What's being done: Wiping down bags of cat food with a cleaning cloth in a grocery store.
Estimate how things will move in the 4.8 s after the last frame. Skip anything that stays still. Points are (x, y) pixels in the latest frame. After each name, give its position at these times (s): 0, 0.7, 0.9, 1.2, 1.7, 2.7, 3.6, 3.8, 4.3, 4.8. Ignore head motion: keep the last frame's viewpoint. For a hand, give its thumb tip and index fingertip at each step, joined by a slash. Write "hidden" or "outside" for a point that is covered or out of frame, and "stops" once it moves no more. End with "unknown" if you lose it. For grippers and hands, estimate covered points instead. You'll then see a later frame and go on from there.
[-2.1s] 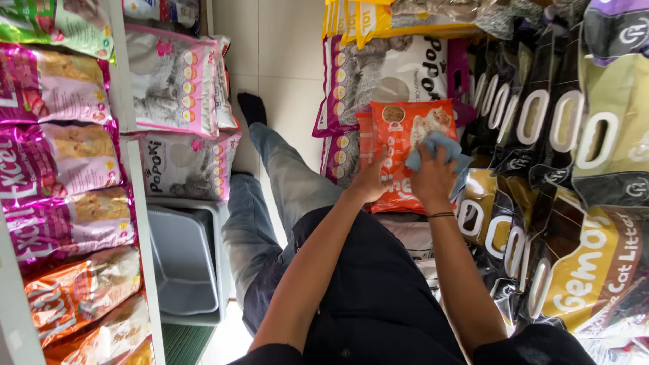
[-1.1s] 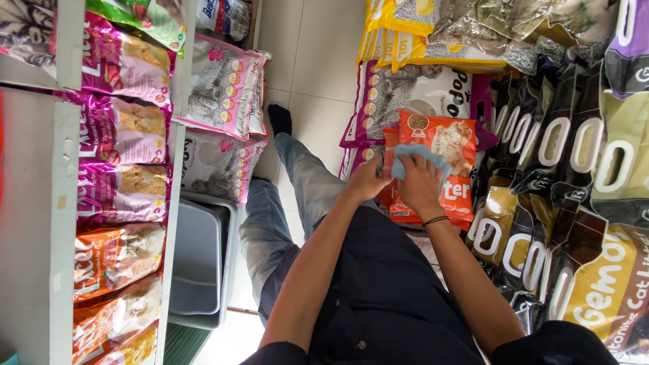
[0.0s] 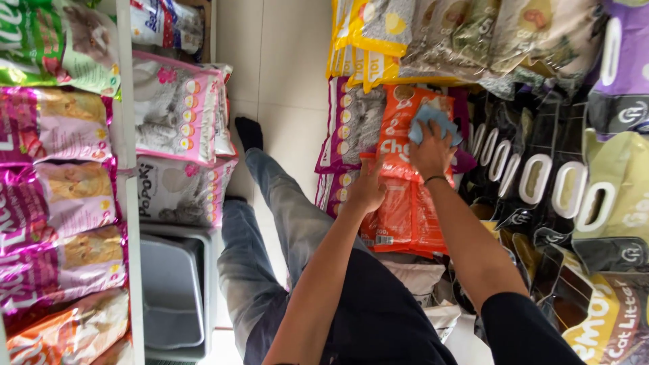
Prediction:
blue cleaning cloth: (434, 124) (292, 242) (176, 300) outside outside outside outside outside outside outside
orange Chester cat food bag: (416, 132) (397, 180) stops
left hand: (382, 186)/(380, 152) (94, 352)/(54, 350) outside outside outside outside outside outside outside outside
right hand: (411, 143)/(421, 120) (291, 211)/(291, 207) (159, 278)/(190, 275) outside outside outside outside outside outside outside

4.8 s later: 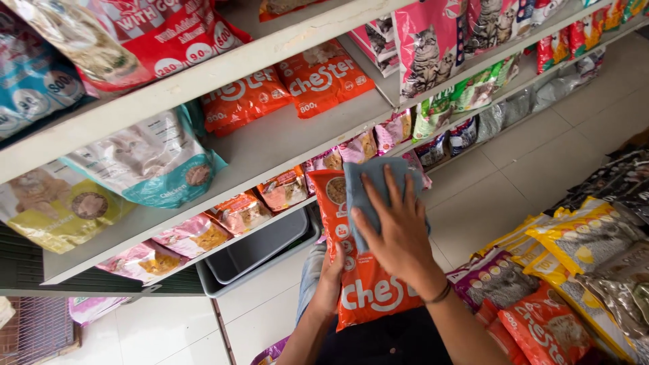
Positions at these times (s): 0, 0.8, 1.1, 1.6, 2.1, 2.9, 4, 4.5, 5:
blue cleaning cloth: (381, 195) (405, 216) (402, 289) (402, 204) (405, 258) (347, 264) (425, 248) (404, 224) (367, 262)
orange Chester cat food bag: (370, 251) (360, 242) (337, 233) (365, 241) (357, 242) (323, 223) (364, 246) (365, 261) (358, 260)
left hand: (336, 243)/(354, 226) (309, 246)/(333, 236) (286, 234)/(314, 223) (317, 244)/(338, 235) (324, 239)/(348, 229) (285, 233)/(317, 217) (320, 228)/(322, 224) (332, 255)/(339, 245) (318, 251)/(332, 243)
right hand: (356, 214)/(368, 176) (401, 206)/(396, 208) (398, 275)/(394, 273) (396, 197)/(392, 200) (365, 267)/(390, 226) (332, 297)/(322, 266) (401, 237)/(396, 221) (397, 227)/(401, 196) (328, 293)/(326, 253)

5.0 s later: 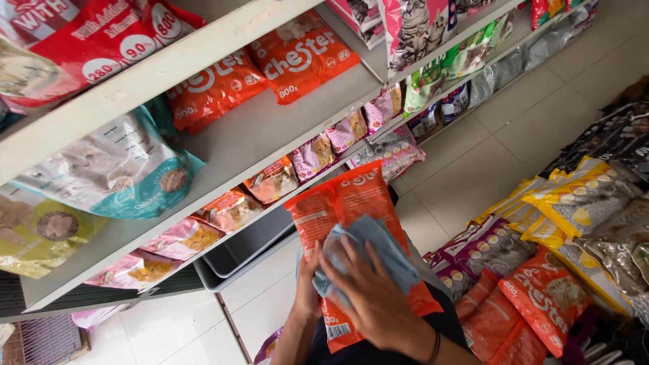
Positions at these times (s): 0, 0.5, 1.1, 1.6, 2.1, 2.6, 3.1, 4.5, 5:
blue cleaning cloth: (367, 260) (397, 251) (391, 265) (387, 235) (404, 210) (397, 265) (433, 305) (345, 96) (337, 101)
orange Chester cat food bag: (357, 253) (333, 250) (337, 251) (352, 253) (393, 275) (356, 265) (401, 239) (319, 53) (319, 42)
left hand: (314, 248)/(328, 236) (300, 246)/(311, 236) (300, 244)/(325, 231) (330, 245)/(335, 232) (378, 262)/(378, 249) (351, 245)/(351, 234) (394, 270)/(399, 253) (290, 43)/(287, 40) (297, 71)/(293, 41)
right hand: (329, 296)/(322, 255) (397, 252)/(396, 258) (365, 314)/(356, 276) (383, 221)/(381, 193) (352, 192)/(347, 182) (384, 253)/(389, 226) (404, 258)/(408, 242) (335, 47)/(353, 27) (329, 45)/(349, 19)

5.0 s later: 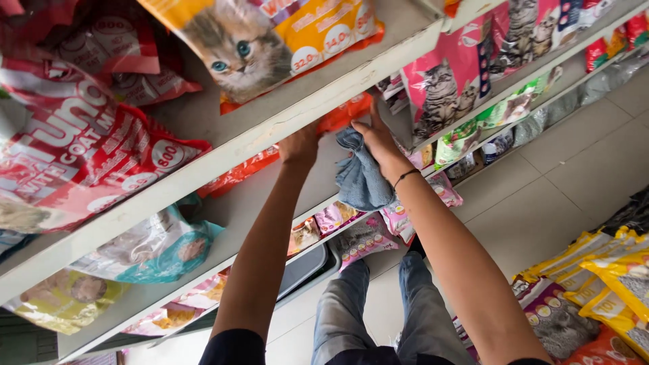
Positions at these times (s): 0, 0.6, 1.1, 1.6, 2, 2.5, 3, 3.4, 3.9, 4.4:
blue cleaning cloth: (360, 174) outside outside outside outside (433, 331) (294, 160) (311, 188) outside outside
orange Chester cat food bag: (603, 351) (603, 351) outside outside (591, 355) (352, 283) (221, 160) (280, 148) hidden hidden
left hand: (322, 136)/(318, 109) (455, 220)/(460, 192) outside (581, 341)/(559, 342) (521, 340)/(517, 328) (351, 276)/(337, 236) (204, 132)/(179, 113) (213, 122)/(186, 102) (512, 323)/(518, 307) outside
right hand: (352, 121)/(375, 93) (536, 337)/(531, 334) outside outside outside (410, 309)/(417, 291) (269, 129)/(267, 123) (295, 166)/(311, 134) outside outside

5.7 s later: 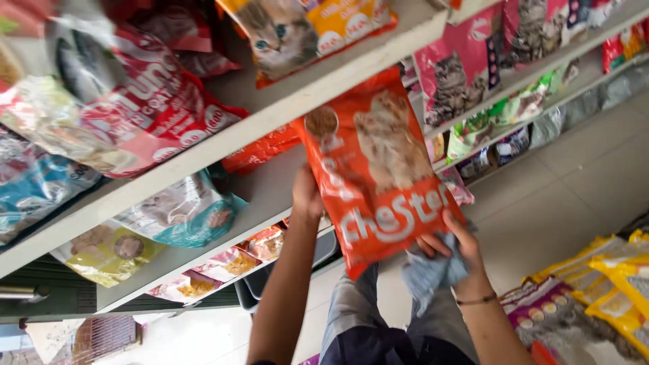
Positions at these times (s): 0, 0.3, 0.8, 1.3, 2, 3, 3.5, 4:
blue cleaning cloth: (434, 272) (380, 150) (365, 136) (460, 292) outside outside (387, 192) (362, 122)
orange Chester cat food bag: (380, 172) (339, 117) (333, 115) hidden hidden hidden hidden hidden
orange Chester cat food bag: outside outside outside outside outside (489, 244) (349, 138) (330, 107)
left hand: (318, 154)/(335, 147) (298, 74)/(321, 70) (346, 100)/(339, 90) (456, 277)/(461, 249) outside/(518, 364) (408, 175)/(427, 175) (260, 97)/(287, 84) (326, 71)/(327, 57)
right hand: (450, 213)/(426, 201) (387, 90)/(378, 95) (358, 90)/(382, 66) (460, 261)/(459, 253) outside (549, 323)/(530, 296) (400, 134)/(396, 116) (353, 78)/(373, 55)

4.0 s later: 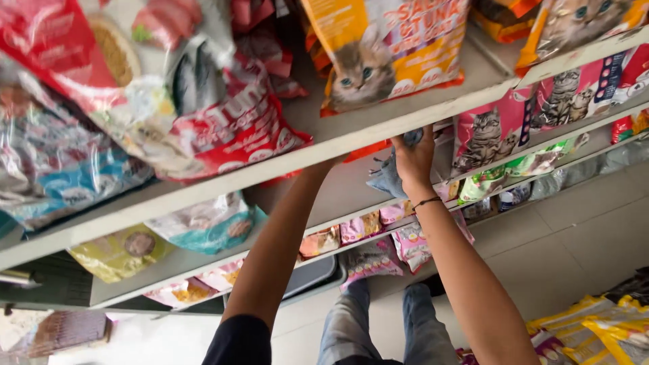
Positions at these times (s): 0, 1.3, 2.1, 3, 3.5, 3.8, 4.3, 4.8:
blue cleaning cloth: (391, 170) outside outside (362, 259) (318, 187) (329, 202) outside outside
orange Chester cat food bag: hidden outside outside (333, 197) (286, 169) (291, 150) stops
left hand: (368, 121)/(368, 105) outside outside (268, 157)/(270, 145) (284, 207)/(261, 182) outside outside outside
right hand: (390, 128)/(411, 110) outside outside (360, 224)/(360, 226) (315, 136)/(315, 136) (281, 176)/(310, 183) outside outside

